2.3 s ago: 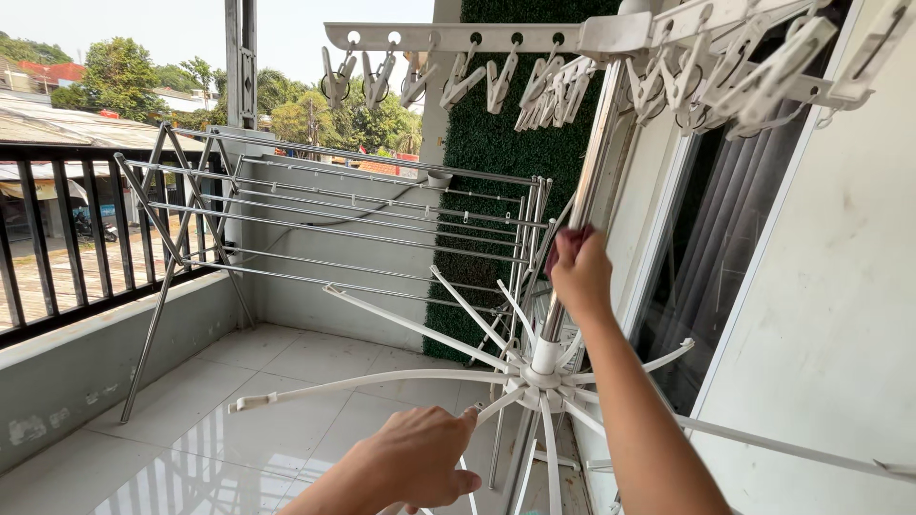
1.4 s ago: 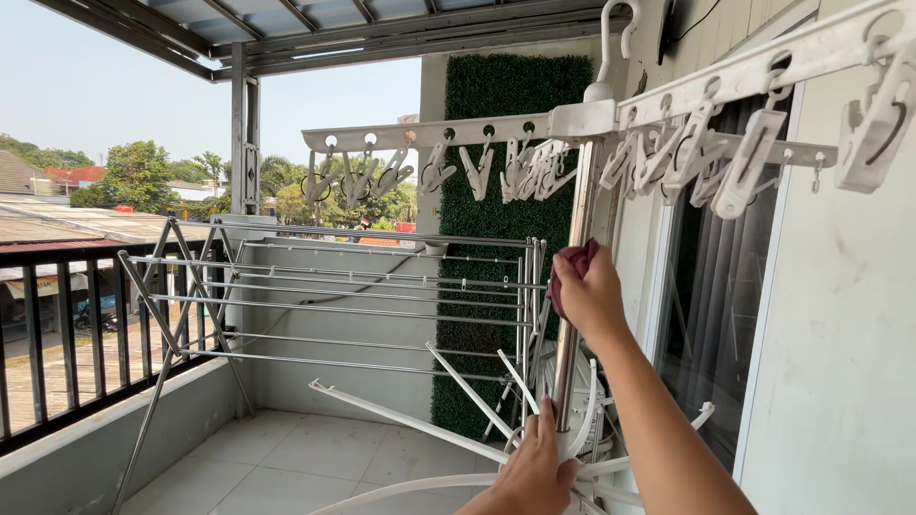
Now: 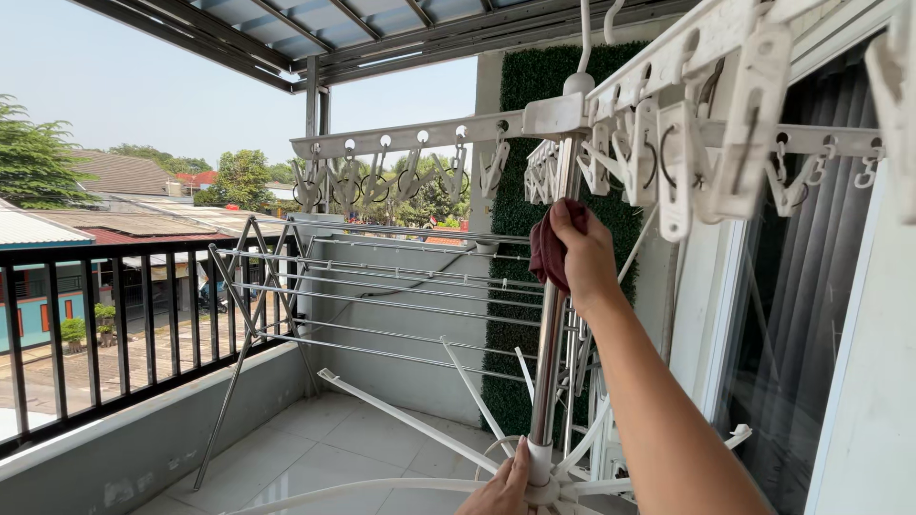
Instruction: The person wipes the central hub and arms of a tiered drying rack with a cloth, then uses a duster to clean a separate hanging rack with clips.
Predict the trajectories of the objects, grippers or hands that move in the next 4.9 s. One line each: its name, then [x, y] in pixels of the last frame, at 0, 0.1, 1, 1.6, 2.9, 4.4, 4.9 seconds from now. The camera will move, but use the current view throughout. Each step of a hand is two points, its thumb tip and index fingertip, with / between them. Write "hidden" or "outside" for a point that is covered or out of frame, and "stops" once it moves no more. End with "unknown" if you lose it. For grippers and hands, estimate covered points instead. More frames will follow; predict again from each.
maroon cloth: [551, 246] [549, 282] [553, 208] [535, 431] [530, 444] outside hidden
white tiered drying rack with clips: [541, 436] [538, 434] [536, 446] [533, 413] [523, 472] [524, 465] [537, 440]
left hand: [521, 487]/[519, 439] [515, 484]/[519, 436] outside/[513, 450] outside/[486, 421] outside/[486, 428] outside/[506, 436] outside/[516, 428]
right hand: [561, 202]/[548, 224] [550, 249]/[544, 263] [541, 198]/[557, 207] [512, 425]/[535, 433] [508, 450]/[535, 441] outside unknown

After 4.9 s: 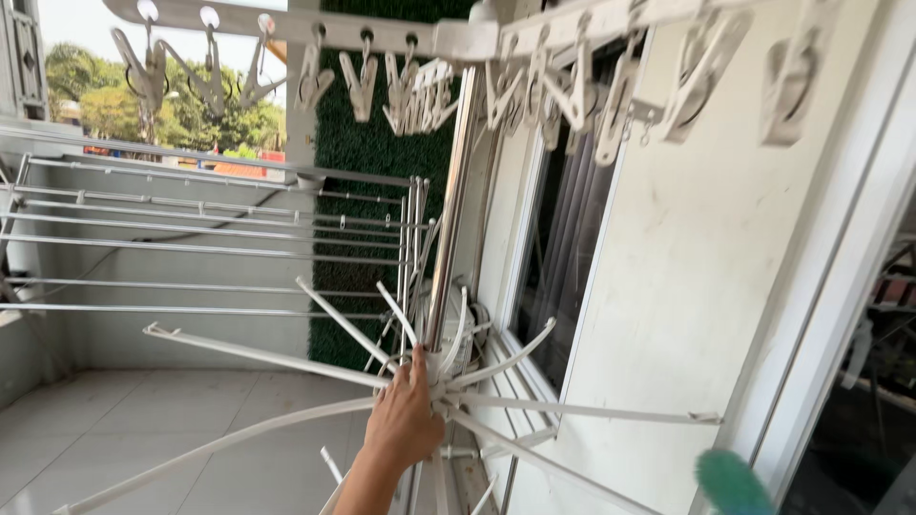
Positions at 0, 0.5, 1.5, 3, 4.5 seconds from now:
blue and green feather duster: [586, 458] [860, 195] [787, 61] [639, 133] [602, 126]
white tiered drying rack with clips: [432, 351] [454, 276] [440, 341] [424, 343] [425, 354]
left hand: [431, 422]/[411, 346] [523, 298]/[464, 203] [327, 46]/[307, 9] [388, 74]/[372, 77] [380, 80]/[373, 93]

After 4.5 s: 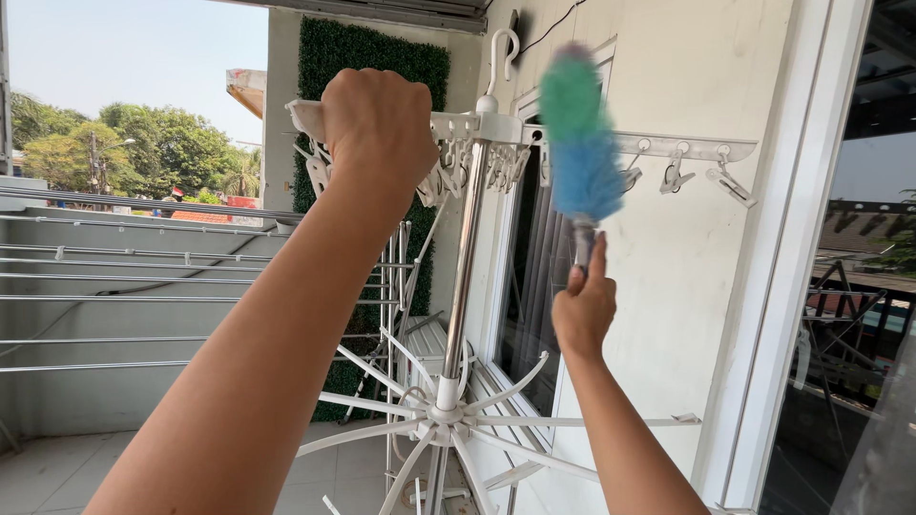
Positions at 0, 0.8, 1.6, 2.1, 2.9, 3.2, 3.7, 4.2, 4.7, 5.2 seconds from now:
blue and green feather duster: [582, 164] [633, 174] [630, 167] [537, 170] [519, 176] [612, 166] [480, 123] [484, 123] [487, 175] [475, 142]
white tiered drying rack with clips: [449, 372] [459, 372] [453, 354] [448, 353] [446, 352] stops
left hand: [398, 135]/[393, 146] [353, 92]/[322, 122] [379, 106]/[359, 131] [377, 118]/[359, 135] [381, 109]/[365, 138] [377, 107]/[362, 133] [370, 108]/[357, 134] [370, 106]/[360, 132] [364, 107]/[354, 138] [353, 111]/[344, 141]
right hand: [580, 274]/[604, 243] [601, 272]/[634, 247] [589, 265]/[614, 235] [563, 263]/[566, 228] [549, 270]/[553, 233] [569, 254]/[599, 223] [472, 220]/[489, 184] [475, 227]/[491, 192] [479, 274]/[495, 237] [477, 247]/[489, 206]

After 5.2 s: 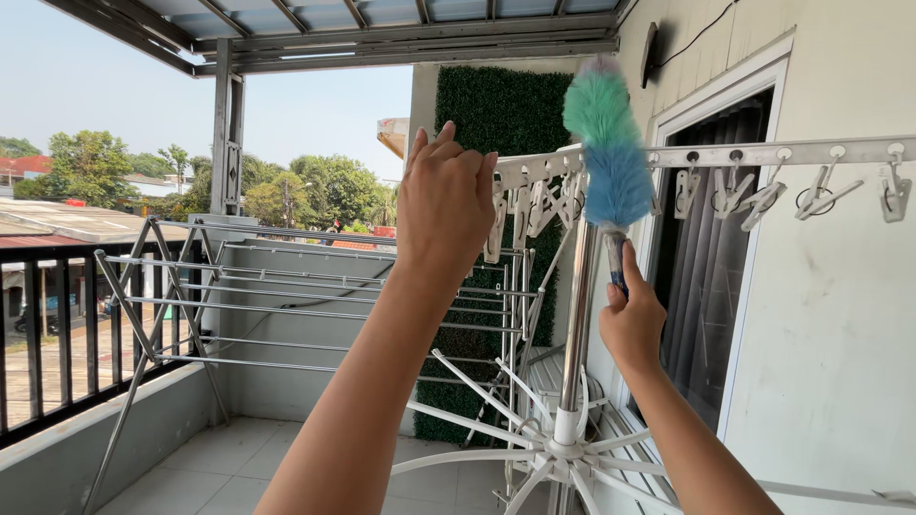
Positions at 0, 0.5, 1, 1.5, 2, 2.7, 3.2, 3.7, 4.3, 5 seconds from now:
blue and green feather duster: [614, 172] [560, 146] [573, 146] [558, 177] [614, 159] [610, 172] [503, 148] [663, 164] [629, 180] [531, 239]
white tiered drying rack with clips: [568, 401] [689, 413] [776, 445] [840, 484] [805, 468] [810, 444] [810, 431] outside outside outside
left hand: [488, 153]/[478, 181] [472, 145]/[454, 182] [431, 139]/[427, 152] [365, 149]/[375, 144] [350, 129]/[367, 124] [387, 127]/[402, 119] [374, 145]/[398, 132] [448, 153]/[461, 143] [462, 165]/[469, 150] [499, 138]/[455, 171]
right hand: [613, 285]/[629, 240] [592, 283]/[602, 230] [599, 279]/[612, 229] [644, 258]/[645, 232] [664, 254]/[663, 224] [532, 294]/[562, 244] [388, 355]/[465, 260] [560, 228]/[588, 205] [493, 217]/[558, 216] [353, 320]/[461, 289]

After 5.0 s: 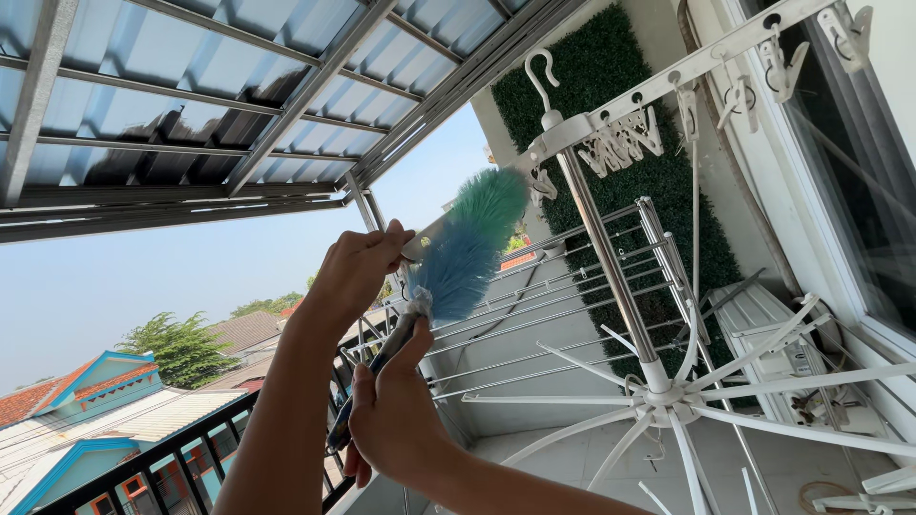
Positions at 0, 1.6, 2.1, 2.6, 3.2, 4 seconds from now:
blue and green feather duster: [455, 265] hidden hidden hidden [437, 212] [768, 45]
white tiered drying rack with clips: [648, 358] outside outside outside outside [606, 431]
left hand: [402, 223]/[408, 243] [394, 290]/[361, 263] [365, 379]/[325, 358] [410, 364]/[371, 338] [430, 359]/[402, 331] [447, 158]/[426, 144]

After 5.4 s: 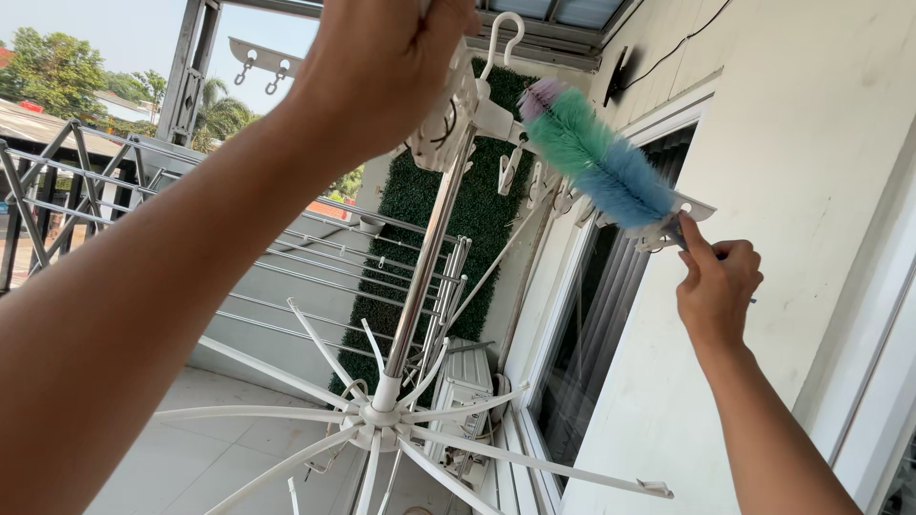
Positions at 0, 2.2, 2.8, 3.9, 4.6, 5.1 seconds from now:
blue and green feather duster: [618, 175] [612, 223] [576, 202] [535, 198] [530, 195] [577, 184]
white tiered drying rack with clips: [391, 375] hidden [400, 334] [394, 330] [394, 345] [377, 383]
right hand: [691, 261]/[685, 227] [559, 291]/[593, 274] [552, 282]/[580, 260] [529, 282]/[553, 257] [521, 283]/[547, 257] [519, 261]/[541, 250]

